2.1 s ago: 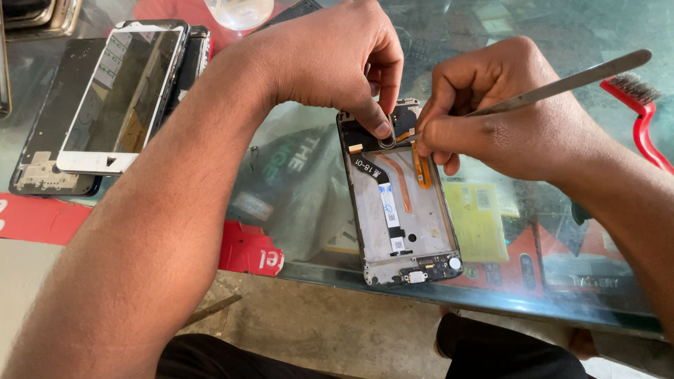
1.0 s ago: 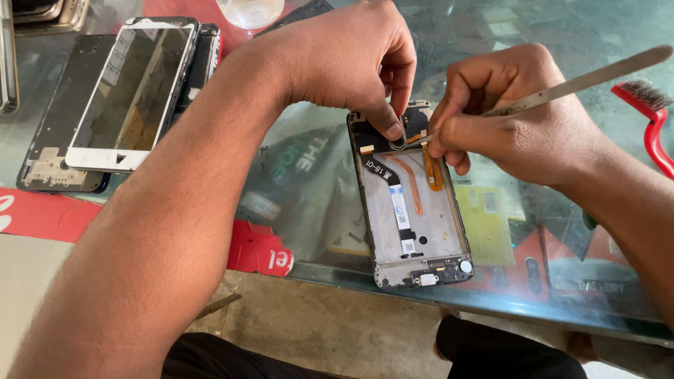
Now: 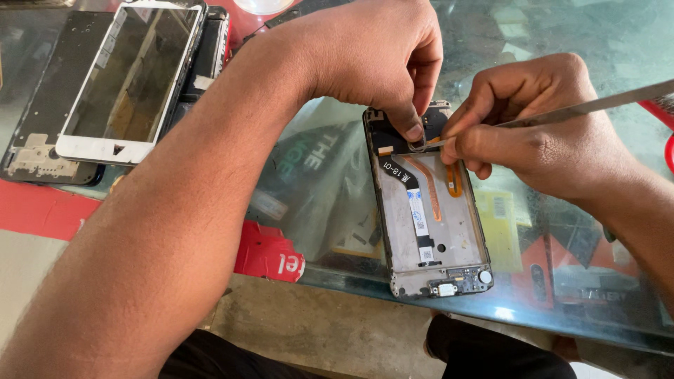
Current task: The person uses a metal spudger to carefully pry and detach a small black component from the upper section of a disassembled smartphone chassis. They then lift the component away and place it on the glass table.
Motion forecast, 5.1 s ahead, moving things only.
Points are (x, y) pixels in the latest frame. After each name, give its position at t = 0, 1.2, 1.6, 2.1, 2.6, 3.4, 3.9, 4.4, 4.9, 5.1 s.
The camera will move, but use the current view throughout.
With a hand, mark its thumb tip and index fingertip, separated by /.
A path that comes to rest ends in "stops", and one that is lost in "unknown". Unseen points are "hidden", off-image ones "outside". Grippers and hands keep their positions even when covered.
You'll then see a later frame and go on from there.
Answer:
metal spudger tool: (569, 112) (566, 97) (564, 91) (563, 92) (557, 94) (562, 97) (565, 89) (565, 94) (567, 93) (570, 86)
right hand: (461, 138)/(462, 143) (464, 132)/(470, 138) (464, 129)/(468, 135) (460, 127)/(464, 136) (458, 132)/(459, 139) (463, 131)/(467, 139) (463, 127)/(468, 133) (462, 130)/(468, 136) (465, 130)/(468, 136) (466, 123)/(470, 131)

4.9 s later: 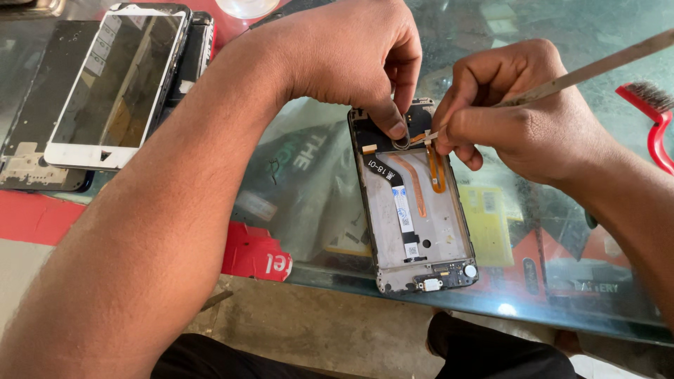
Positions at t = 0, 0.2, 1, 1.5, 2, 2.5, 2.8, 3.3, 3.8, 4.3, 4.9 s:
metal spudger tool: (553, 86) (556, 79) (558, 87) (567, 108) (499, 128) (557, 79) (549, 83) (552, 84) (510, 124) (479, 155) (479, 155)
black phone speaker module: hidden hidden hidden hidden hidden hidden hidden hidden (261, 53) (269, 56) (279, 58)
left hand: (390, 136)/(392, 112) (389, 136)/(391, 112) (388, 136)/(390, 113) (389, 136)/(393, 109) (386, 134)/(396, 111) (391, 137)/(394, 109) (389, 137)/(392, 111) (397, 137)/(393, 107) outside (345, 26)/outside (266, 51)/(268, 15)
right hand: (454, 127)/(457, 132) (455, 119)/(459, 128) (459, 126)/(458, 132) (453, 90)/(446, 90) (415, 150)/(435, 111) (455, 82)/(461, 75) (446, 89)/(453, 79) (443, 85)/(456, 76) (501, 106)/(462, 90) (500, 79)/(456, 81) (490, 81)/(446, 80)

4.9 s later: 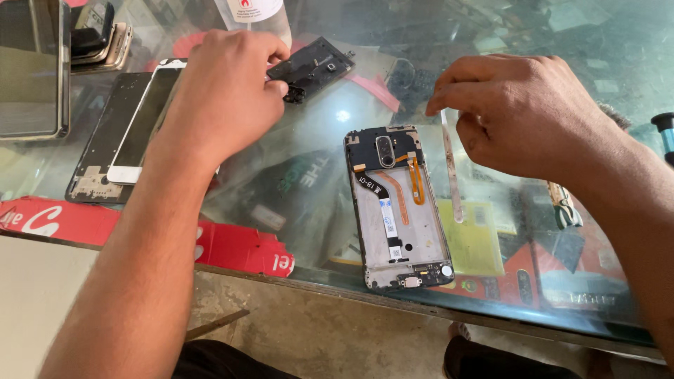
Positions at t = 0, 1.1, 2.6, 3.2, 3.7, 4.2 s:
black phone speaker module: (292, 93) (379, 110) (418, 117) (419, 137) (414, 143) (416, 144)
left hand: (281, 88)/(282, 59) (363, 127)/(353, 97) (387, 157)/(400, 111) (389, 166)/(388, 127) (374, 173)/(381, 136) (373, 174)/(383, 139)
right hand: (477, 107)/(438, 107) (426, 101)/(406, 50) (445, 125)/(437, 93) (444, 156)/(440, 117) (444, 160)/(438, 124) (447, 166)/(436, 121)

